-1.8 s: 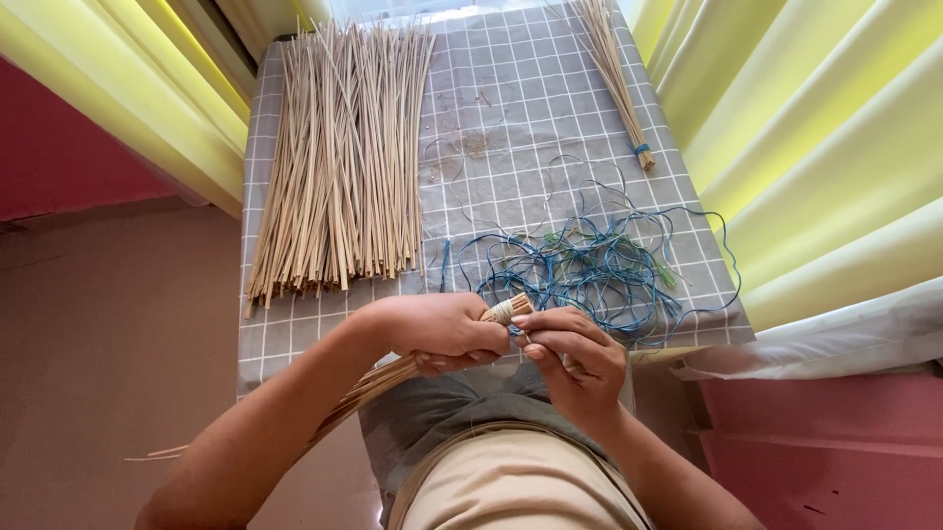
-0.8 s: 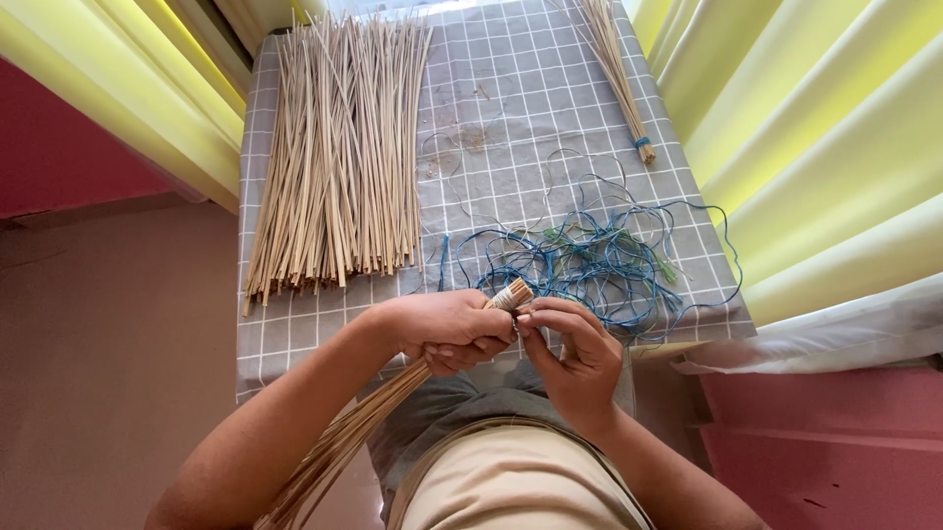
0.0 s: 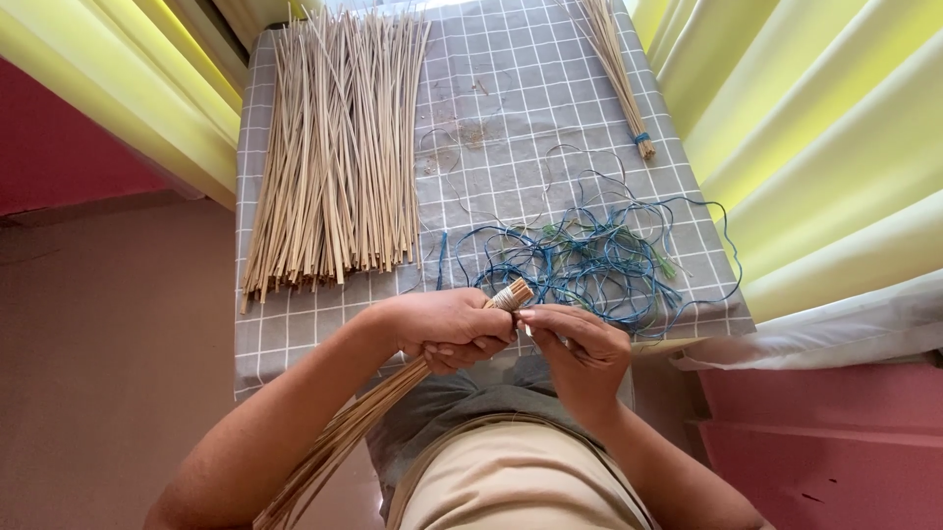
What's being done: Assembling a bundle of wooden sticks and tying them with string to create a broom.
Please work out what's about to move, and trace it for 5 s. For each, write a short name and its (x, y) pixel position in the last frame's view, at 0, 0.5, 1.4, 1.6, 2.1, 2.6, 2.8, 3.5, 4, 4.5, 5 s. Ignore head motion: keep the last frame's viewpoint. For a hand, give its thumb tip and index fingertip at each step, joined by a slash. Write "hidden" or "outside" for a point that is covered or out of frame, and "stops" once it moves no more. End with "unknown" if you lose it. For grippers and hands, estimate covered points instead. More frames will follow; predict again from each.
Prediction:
stick bundle tied with pale string: (359, 417) (362, 392) (353, 383) (353, 380) (351, 368) (295, 383) (286, 381) (285, 379) (280, 354) (304, 346) (310, 348)
left hand: (519, 339)/(477, 338) (516, 356)/(484, 363) (508, 370)/(469, 362) (508, 373)/(472, 362) (471, 269)/(481, 270) (483, 317)/(490, 288) (488, 310)/(491, 286) (499, 299)/(494, 300) (495, 292)/(497, 296) (501, 289)/(504, 286) (499, 289)/(505, 283)
right hand: (526, 324)/(529, 316) (513, 330)/(510, 329) (511, 322)/(507, 321) (509, 316)/(504, 313) (512, 296)/(509, 293) (509, 289)/(507, 285) (506, 288)/(504, 285) (505, 286)/(500, 285) (502, 278)/(501, 271) (499, 273)/(496, 266) (500, 270)/(494, 260)

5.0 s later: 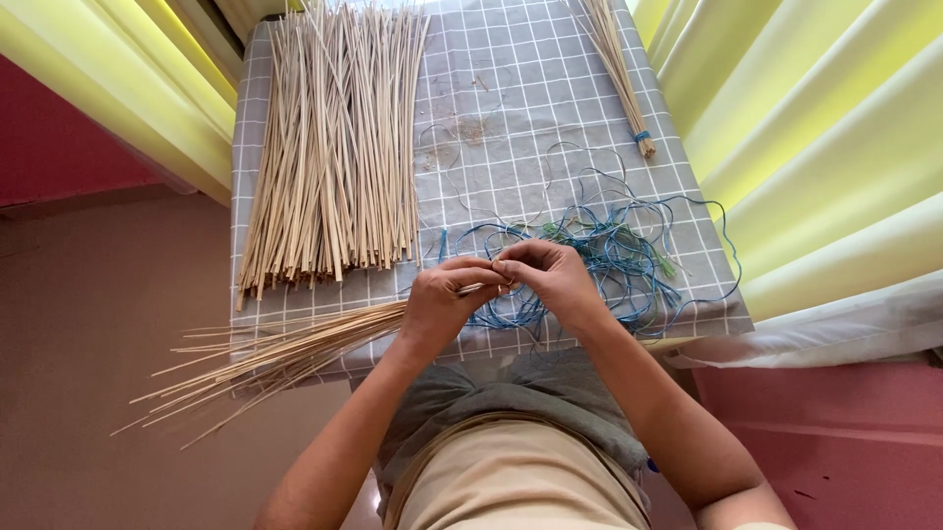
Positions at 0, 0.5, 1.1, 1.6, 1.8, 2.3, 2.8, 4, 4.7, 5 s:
left hand: (500, 286)/(507, 279) (503, 281)/(508, 271) (509, 285)/(512, 273) (504, 284)/(509, 275) (506, 284)/(510, 280) (516, 297)/(517, 288) (510, 286)/(514, 280) (496, 278)/(509, 273) (493, 279)/(497, 274) (502, 278)/(493, 276)
right hand: (501, 267)/(495, 257) (499, 264)/(497, 252) (499, 261)/(496, 253) (508, 290)/(504, 264) (519, 293)/(503, 275) (527, 288)/(510, 282) (521, 285)/(512, 280) (515, 290)/(509, 279) (515, 284)/(514, 275) (507, 292)/(505, 288)

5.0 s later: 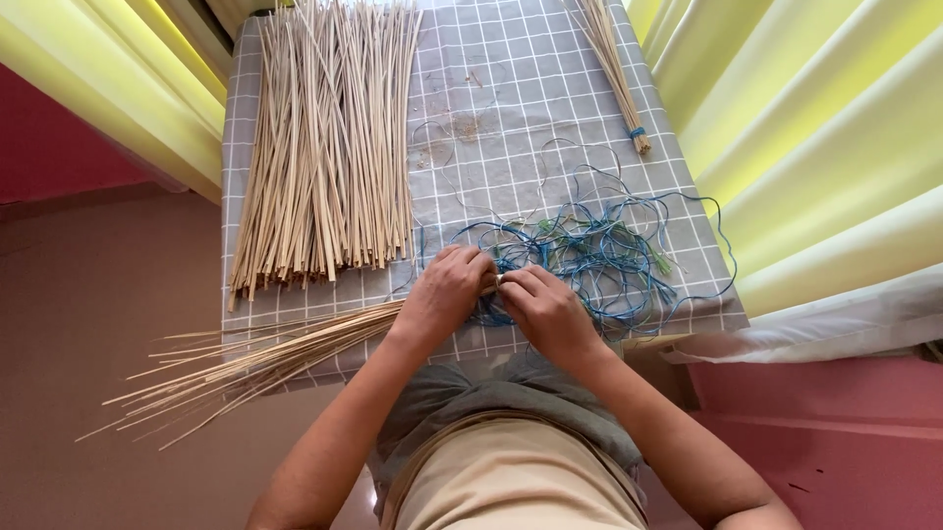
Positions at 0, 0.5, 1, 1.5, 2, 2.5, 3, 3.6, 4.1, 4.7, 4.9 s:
right hand: (501, 289)/(498, 285) (494, 286)/(496, 282) (492, 288)/(493, 279) (506, 265)/(506, 255) (506, 273)/(510, 264) (501, 283)/(503, 278) (505, 276)/(500, 277) (495, 284)/(503, 284) (495, 279)/(501, 280) (497, 296)/(505, 299) (495, 300)/(503, 303)

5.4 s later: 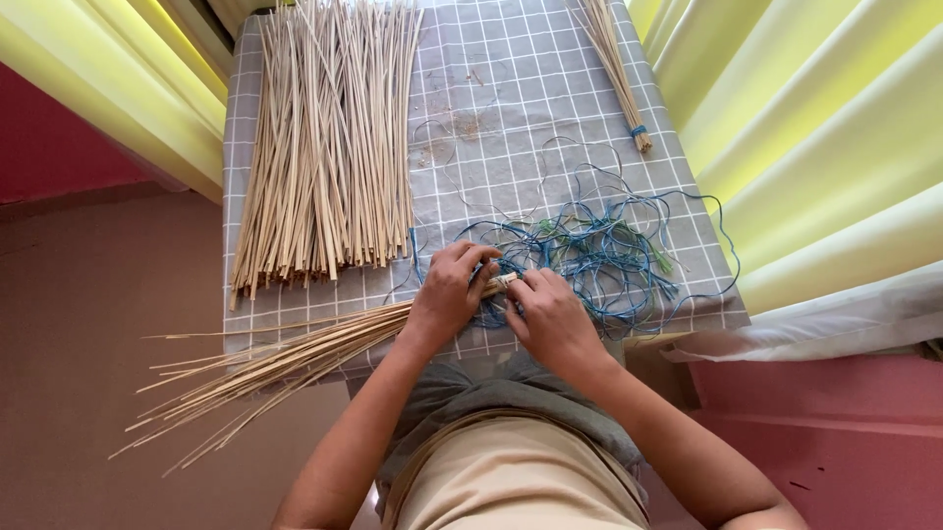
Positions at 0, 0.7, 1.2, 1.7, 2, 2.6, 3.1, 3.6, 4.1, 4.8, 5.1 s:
stick bundle tied with pale string: (309, 352) (309, 354) (308, 366) (362, 206) (437, 116) (600, 19) (592, 37) (584, 46) (596, 43) (611, 37) (600, 38)
left hand: (495, 265)/(499, 255) (463, 306)/(459, 284) (497, 355)/(503, 340) (522, 351)/(549, 347) (514, 294)/(569, 277) (504, 330)/(511, 302) (504, 340)/(508, 316) (504, 344)/(510, 322) (502, 350)/(511, 326) (486, 309)/(483, 292) (441, 258)/(434, 247)
right hand: (507, 302)/(513, 301) (524, 283)/(522, 273) (586, 274)/(553, 312) (561, 371)/(551, 389) (572, 302)/(554, 313) (608, 93)/(618, 92) (605, 113)/(619, 101) (579, 93)/(633, 77) (604, 86)/(635, 79) (611, 82)/(641, 77) (599, 85)/(632, 82)

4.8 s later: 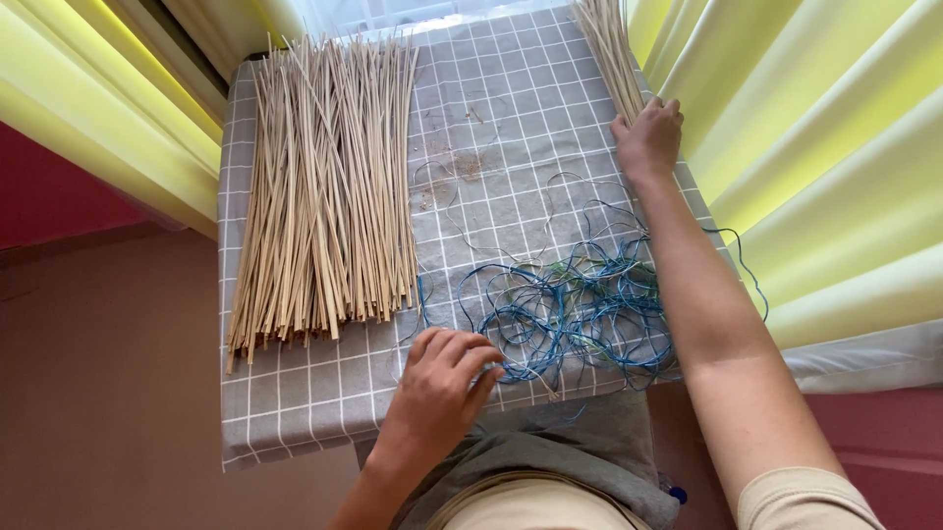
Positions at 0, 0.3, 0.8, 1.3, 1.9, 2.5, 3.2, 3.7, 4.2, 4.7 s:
stick bundle tied with pale string: (616, 71) (605, 72) (601, 72) (601, 70) (625, 94) stops
small bunch of loose wooden sticks: hidden hidden hidden hidden (430, 189) (482, 186) (499, 180) (480, 199) (475, 202) (461, 192)
left hand: (503, 374)/(499, 354) (451, 318)/(443, 304) (349, 253)/(342, 260) (313, 236)/(304, 248) (452, 278)/(455, 282) (379, 252)/(366, 266) (450, 311)/(453, 306) (447, 308)/(447, 324) (376, 248)/(348, 245) (363, 241)/(362, 249)
right hand: (617, 114)/(647, 107) (605, 117)/(639, 112) (605, 118)/(639, 108) (614, 101)/(656, 91) (471, 317)/(457, 330) (507, 332)/(488, 342) (489, 307)/(468, 305) (498, 297)/(483, 317) (493, 315)/(472, 317) (492, 319)/(467, 313)

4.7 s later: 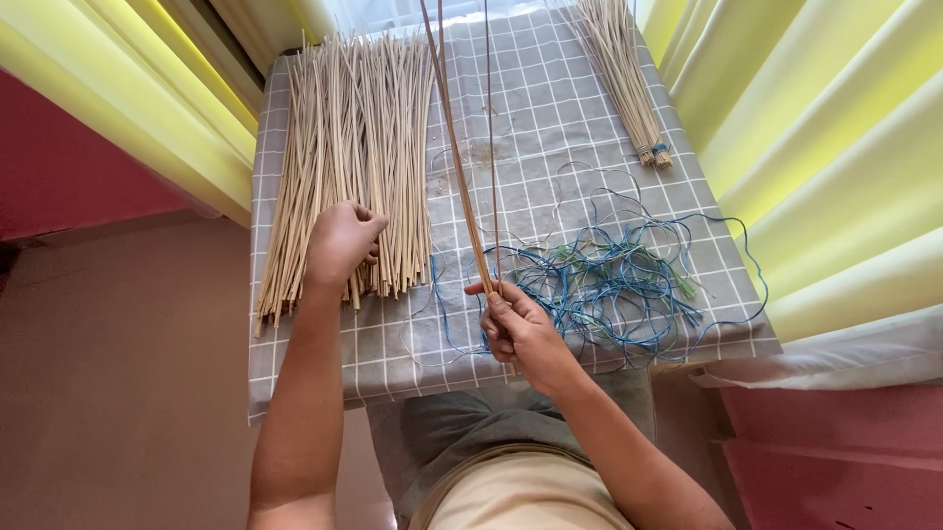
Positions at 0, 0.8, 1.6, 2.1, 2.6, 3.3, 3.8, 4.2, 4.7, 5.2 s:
small bunch of loose wooden sticks: (469, 177) (486, 171) (489, 175) (506, 176) (510, 179) (528, 182) (520, 182) (518, 181) (500, 170) (517, 179)
left hand: (380, 223)/(379, 231) (453, 273)/(454, 246) (466, 271)/(467, 260) (397, 230)/(384, 234) (398, 230)/(398, 236) (421, 239)/(412, 244) (396, 239)/(388, 250) (385, 238)/(385, 243) (464, 281)/(466, 279) (439, 271)/(442, 281)
right hand: (493, 295)/(471, 289) (498, 292)/(478, 294) (493, 294)/(477, 304) (498, 300)/(486, 297) (504, 294)/(486, 291) (502, 294)/(494, 302) (505, 295)/(497, 295) (506, 288)/(495, 300) (480, 263)/(472, 264) (502, 268)/(491, 282)

